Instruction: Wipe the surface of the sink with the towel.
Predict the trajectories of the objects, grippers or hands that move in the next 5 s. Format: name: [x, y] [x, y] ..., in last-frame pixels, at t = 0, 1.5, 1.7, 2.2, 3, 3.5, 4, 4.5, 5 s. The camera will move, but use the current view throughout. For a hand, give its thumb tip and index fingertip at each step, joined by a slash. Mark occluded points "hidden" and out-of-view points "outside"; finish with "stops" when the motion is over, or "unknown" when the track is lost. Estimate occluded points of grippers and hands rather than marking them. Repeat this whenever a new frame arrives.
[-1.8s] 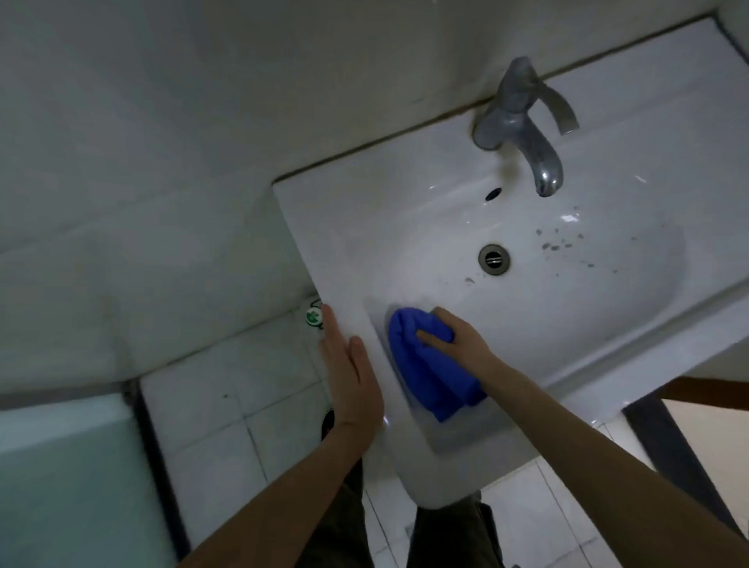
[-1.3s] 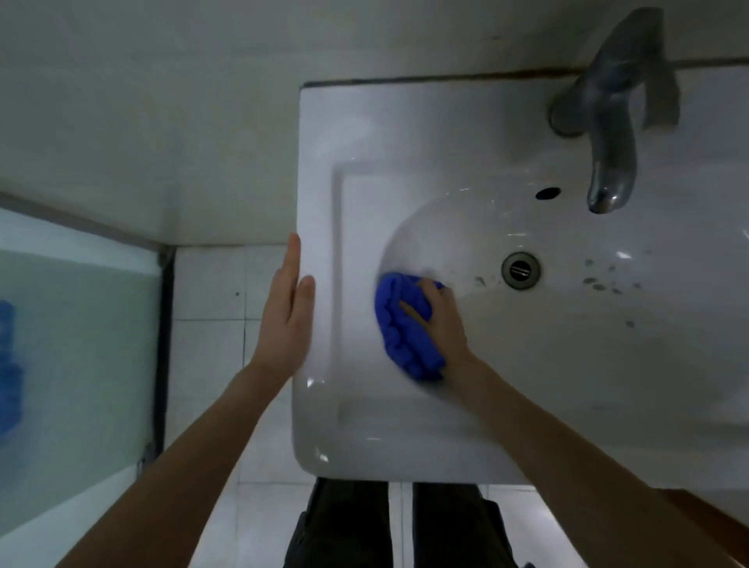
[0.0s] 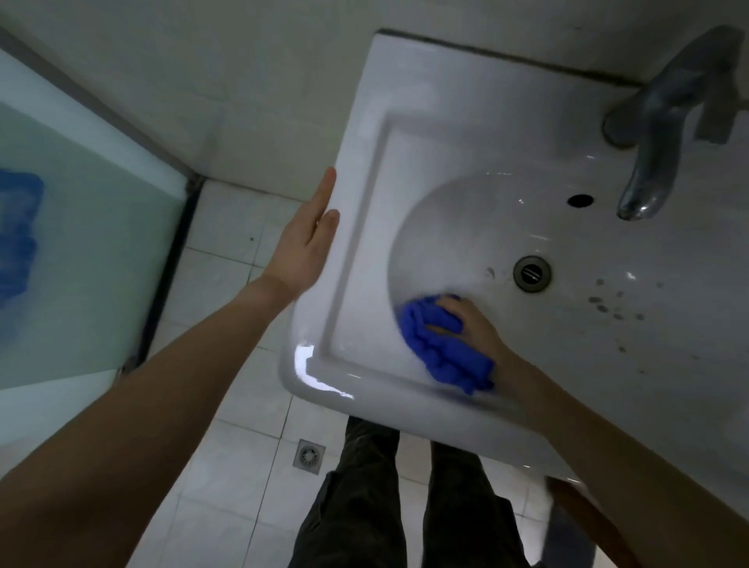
blue towel: [445, 344] [657, 418] [524, 395] outside [666, 300] [640, 321] [487, 299] [555, 353] [494, 241]
left hand: [330, 211]/[327, 172] [423, 339]/[412, 319] [420, 338]/[410, 317] [421, 337]/[408, 317] [427, 339]/[414, 317] [425, 338]/[414, 318] stops
right hand: [428, 324]/[440, 329] [613, 410]/[613, 387] [494, 384]/[513, 383] [726, 405]/[727, 370] [641, 289]/[653, 265] [612, 316]/[618, 290] [473, 285]/[481, 267] [535, 331]/[547, 319] [481, 238]/[482, 218]

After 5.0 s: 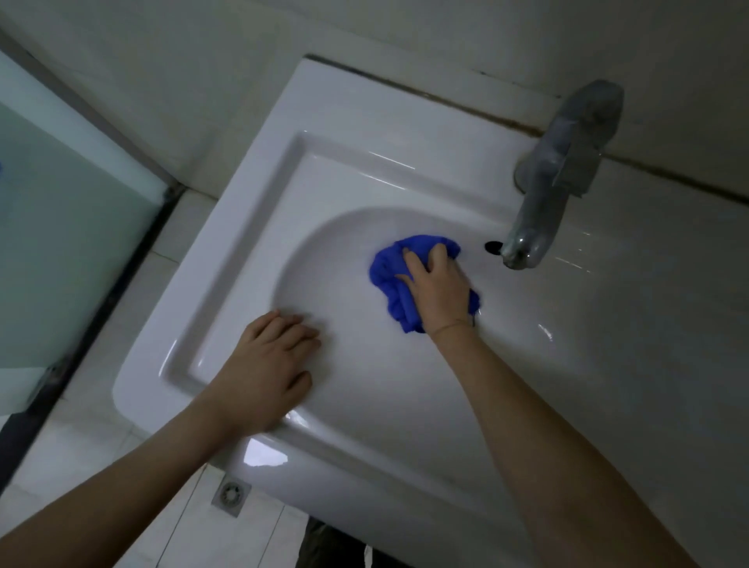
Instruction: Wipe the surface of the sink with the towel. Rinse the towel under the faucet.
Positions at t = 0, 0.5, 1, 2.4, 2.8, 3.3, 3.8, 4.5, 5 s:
blue towel: [419, 282] [539, 449] [423, 357] [618, 448] [591, 421] [466, 323] [477, 347] [455, 348] [445, 354]
chrome faucet handle: [586, 145] [586, 145] [586, 145] [597, 131] [606, 110] [599, 117] stops
left hand: [304, 374]/[312, 348] [303, 376]/[308, 355] [305, 372]/[311, 351] [620, 145]/[634, 165] [658, 86]/[653, 121] [466, 279]/[451, 286] [493, 312]/[483, 296] [468, 273]/[450, 285] [452, 279]/[455, 298]
right hand: [404, 277]/[410, 257] [515, 421]/[532, 409] [412, 338]/[429, 320] [621, 398]/[647, 394] [595, 372]/[606, 366] [475, 289]/[487, 307] [514, 311]/[501, 303] [480, 291]/[473, 301] [470, 292]/[455, 311]

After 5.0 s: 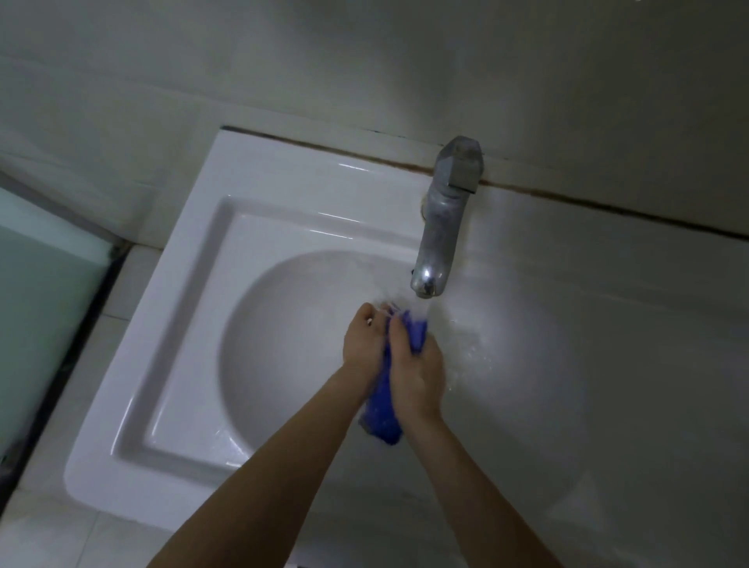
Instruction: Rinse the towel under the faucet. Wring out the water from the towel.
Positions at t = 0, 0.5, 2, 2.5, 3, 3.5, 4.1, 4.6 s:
blue towel: [389, 377] [407, 376] [405, 375] [398, 372] [400, 363] [376, 373] [420, 391] [418, 388]
chrome faucet handle: [465, 166] [465, 166] [465, 166] [465, 166] [465, 166] [462, 166] [460, 183] [460, 183]
left hand: [386, 306]/[392, 322] [406, 314]/[405, 324] [394, 315]/[392, 337] [390, 299]/[387, 324] [368, 300]/[383, 318] [348, 297]/[367, 317] [391, 292]/[394, 329] [443, 329]/[426, 277]
right hand: [399, 319]/[390, 336] [422, 330]/[417, 331] [427, 321]/[416, 332] [421, 332]/[416, 345] [442, 311]/[428, 321] [436, 215]/[450, 154] [450, 348]/[393, 348] [379, 425]/[378, 409]

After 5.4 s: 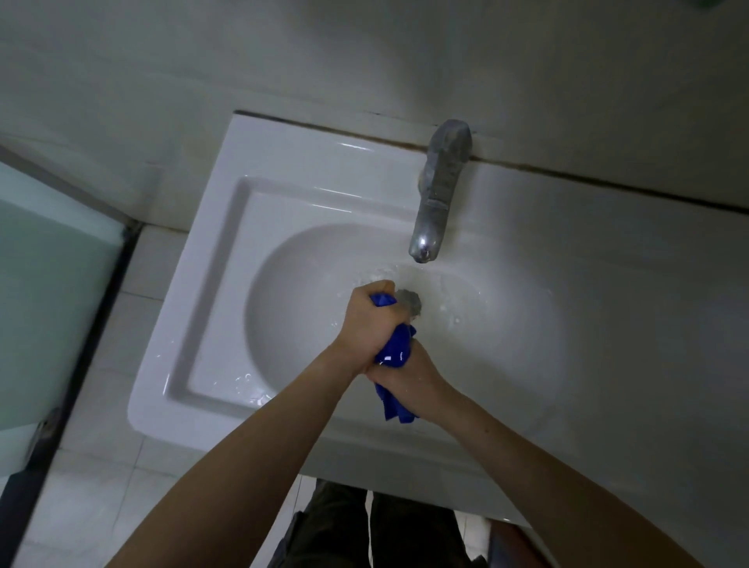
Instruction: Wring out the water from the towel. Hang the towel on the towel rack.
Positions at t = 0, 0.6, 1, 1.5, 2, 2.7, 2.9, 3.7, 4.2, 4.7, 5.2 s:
blue towel: [394, 354] [419, 375] [442, 353] [412, 361] [413, 375] [420, 377] [443, 368] [493, 443] [469, 441] outside hidden
left hand: [404, 317]/[393, 314] [451, 330]/[464, 320] [478, 306]/[441, 293] [431, 322]/[409, 317] [435, 344]/[412, 344] [457, 334]/[450, 326] [482, 297]/[467, 262] [444, 487]/[464, 419] [314, 258]/[344, 321] unknown
right hand: [369, 372]/[366, 360] [374, 402]/[366, 380] [389, 376]/[408, 369] [380, 373]/[377, 367] [390, 382]/[392, 390] [383, 391]/[393, 388] [419, 358]/[416, 330] [576, 372]/[548, 337] [610, 386]/[556, 400] [592, 543]/[566, 542] unknown

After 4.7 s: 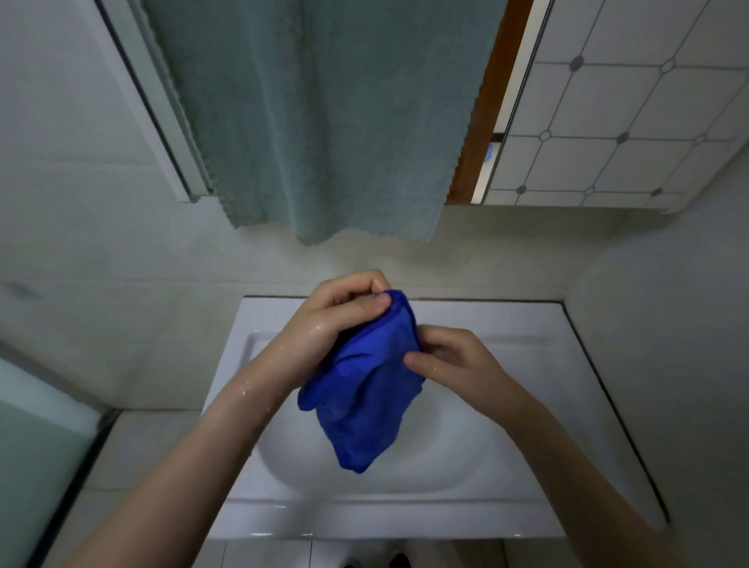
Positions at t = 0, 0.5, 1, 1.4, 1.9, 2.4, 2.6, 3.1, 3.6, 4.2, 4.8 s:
blue towel: [363, 379] [359, 361] outside outside outside outside outside outside outside outside outside
left hand: [389, 300]/[382, 320] [299, 243]/[276, 266] outside outside outside unknown
right hand: [401, 355]/[398, 359] [388, 300]/[390, 334] [85, 460]/[135, 469] outside outside outside outside outside outside outside outside

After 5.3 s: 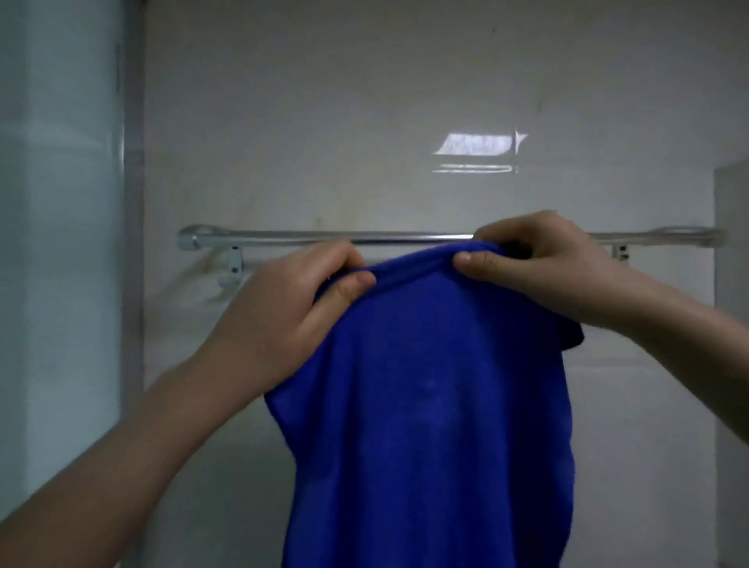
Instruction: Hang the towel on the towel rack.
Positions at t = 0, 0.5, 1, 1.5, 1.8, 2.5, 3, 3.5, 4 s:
blue towel: [431, 410] [420, 332] [427, 365] [424, 364] [423, 349] [433, 373] [437, 372] [428, 372] [433, 377]
left hand: [365, 272]/[358, 286] [370, 152]/[360, 159] [363, 241]/[368, 248] [371, 218]/[373, 231] [347, 207]/[353, 213] [346, 238]/[350, 233] [342, 216]/[336, 224] [339, 221]/[338, 227] [336, 205]/[343, 208]
right hand: [452, 254]/[477, 286] [432, 154]/[465, 154] [459, 234]/[459, 222] [481, 234]/[473, 240] [484, 198]/[477, 210] [497, 234]/[491, 237] [494, 203]/[492, 224] [493, 227]/[500, 243] [508, 209]/[501, 218]

